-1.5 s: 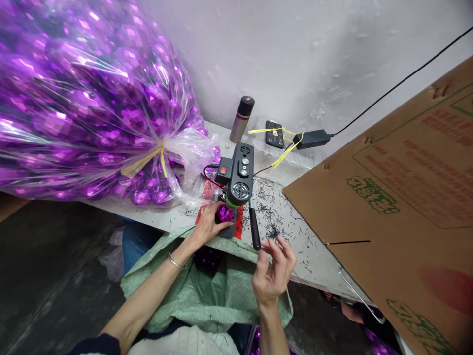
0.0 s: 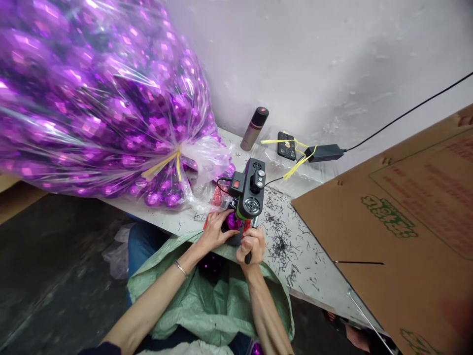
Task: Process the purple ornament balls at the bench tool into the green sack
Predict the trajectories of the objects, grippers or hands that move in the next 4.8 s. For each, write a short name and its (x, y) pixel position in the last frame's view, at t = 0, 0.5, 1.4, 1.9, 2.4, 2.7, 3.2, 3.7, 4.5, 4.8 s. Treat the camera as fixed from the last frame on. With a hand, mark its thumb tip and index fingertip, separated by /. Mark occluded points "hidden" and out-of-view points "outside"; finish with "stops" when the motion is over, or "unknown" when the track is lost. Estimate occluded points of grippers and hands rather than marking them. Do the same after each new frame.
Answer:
purple ornament ball: (234, 222) (226, 244) hidden hidden hidden hidden hidden hidden hidden hidden
purple ornament ball: hidden hidden (211, 196) (221, 225) (233, 218) (237, 222) (237, 221) (236, 221) (236, 224) (235, 226)
black drill press lever: (248, 254) (264, 257) (259, 257) (263, 256) (263, 257) (262, 258) (263, 257) (255, 258) (250, 256) (269, 249)
left hand: (237, 231)/(234, 211) (230, 260)/(224, 230) (219, 200)/(214, 184) (219, 216)/(222, 216) (233, 223)/(227, 210) (236, 229)/(231, 213) (236, 229)/(233, 212) (235, 230)/(232, 213) (235, 230)/(231, 212) (233, 233)/(232, 216)
right hand: (251, 242)/(243, 246) (262, 233)/(252, 244) (258, 235)/(247, 244) (261, 233)/(249, 243) (259, 235)/(249, 244) (260, 235)/(249, 243) (260, 235)/(250, 243) (254, 240)/(244, 243) (250, 242)/(241, 245) (265, 230)/(253, 241)

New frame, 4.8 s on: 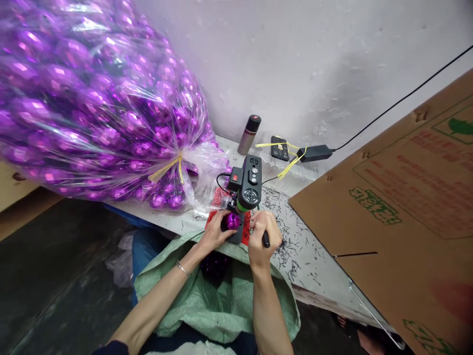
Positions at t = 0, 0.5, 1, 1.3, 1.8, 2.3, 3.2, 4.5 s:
purple ornament ball: (234, 221) (212, 278) hidden hidden hidden hidden hidden hidden
purple ornament ball: hidden hidden (224, 185) (198, 200) (223, 217) (233, 220) (234, 220) hidden
black drill press lever: (265, 237) (256, 246) (256, 246) (258, 246) (259, 244) (260, 245) (252, 248) (257, 246)
left hand: (234, 232)/(231, 216) (222, 192)/(225, 190) (229, 192)/(228, 186) (202, 204)/(198, 193) (227, 222)/(221, 210) (235, 228)/(231, 211) (236, 227)/(232, 212) (202, 176)/(203, 173)
right hand: (260, 221)/(250, 231) (254, 227)/(245, 236) (253, 227)/(244, 236) (256, 225)/(246, 235) (257, 224)/(247, 234) (256, 225)/(247, 233) (251, 232)/(242, 236) (256, 225)/(246, 235)

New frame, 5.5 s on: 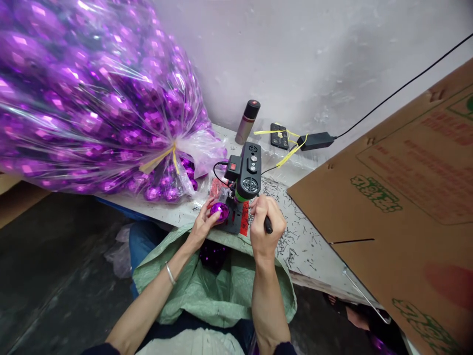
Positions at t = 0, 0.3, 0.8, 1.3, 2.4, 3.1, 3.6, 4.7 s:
purple ornament ball: (220, 213) (226, 210) (229, 209) (231, 210) (232, 210) (217, 260) hidden hidden
black drill press lever: (267, 223) (267, 225) (265, 228) (255, 236) (246, 238) (257, 235) stops
left hand: (219, 211)/(217, 200) (229, 215)/(222, 204) (232, 217)/(226, 203) (234, 216)/(229, 201) (234, 217)/(230, 201) (220, 241)/(221, 222) (212, 176)/(212, 171) (203, 208)/(199, 199)
right hand: (262, 202)/(251, 218) (262, 203)/(252, 218) (260, 206)/(250, 219) (254, 216)/(244, 223) (246, 223)/(239, 228) (255, 215)/(245, 224) stops

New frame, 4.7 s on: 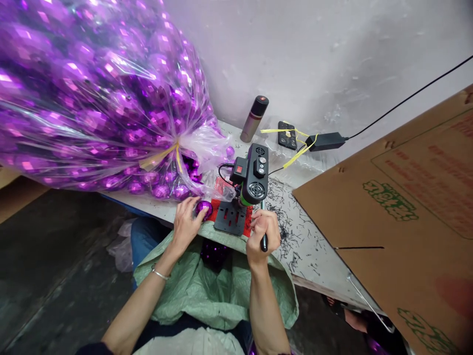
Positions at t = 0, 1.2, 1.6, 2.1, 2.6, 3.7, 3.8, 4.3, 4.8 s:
purple ornament ball: (204, 210) (233, 209) (234, 213) (236, 211) (235, 211) (228, 232) (224, 242) hidden hidden
black drill press lever: (264, 242) (273, 237) (272, 238) (267, 241) (257, 243) (267, 240) (264, 240) (263, 240) (274, 235)
left hand: (206, 208)/(202, 198) (235, 216)/(230, 203) (236, 221)/(233, 205) (238, 218)/(235, 201) (238, 218)/(235, 202) (231, 238)/(228, 217) (220, 214)/(221, 201) (205, 182)/(201, 174) (206, 197)/(211, 200)
right hand: (262, 219)/(250, 229) (267, 213)/(256, 224) (266, 215)/(256, 225) (262, 218)/(253, 226) (255, 227)/(245, 228) (264, 216)/(253, 227) (262, 218)/(252, 229) (261, 219)/(250, 229) (268, 211)/(257, 224)

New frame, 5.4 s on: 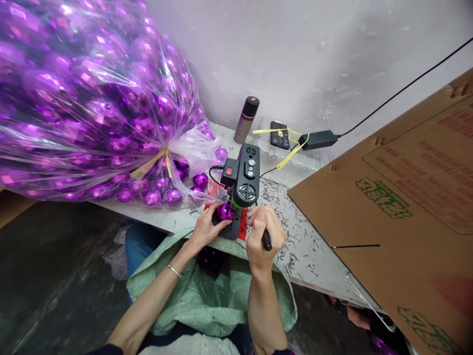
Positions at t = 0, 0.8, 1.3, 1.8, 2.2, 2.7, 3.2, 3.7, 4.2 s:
purple ornament ball: (225, 212) (227, 210) (223, 207) (222, 208) (229, 215) (230, 215) (230, 215) (231, 214) (214, 268)
black drill press lever: (265, 239) (262, 244) (262, 244) (261, 244) (260, 245) (249, 248) (247, 249) (252, 247) (255, 247)
left hand: (229, 220)/(223, 206) (230, 219)/(223, 205) (225, 214)/(220, 200) (222, 213)/(218, 200) (233, 222)/(227, 207) (232, 222)/(226, 208) (231, 222)/(226, 207) (232, 222)/(226, 206) (214, 236)/(211, 212)
right hand: (258, 213)/(248, 226) (256, 218)/(246, 229) (256, 218)/(245, 230) (256, 219)/(244, 230) (255, 220)/(245, 230) (247, 229)/(237, 233) (246, 233)/(237, 234) (252, 226)/(241, 234) (253, 224)/(241, 234)

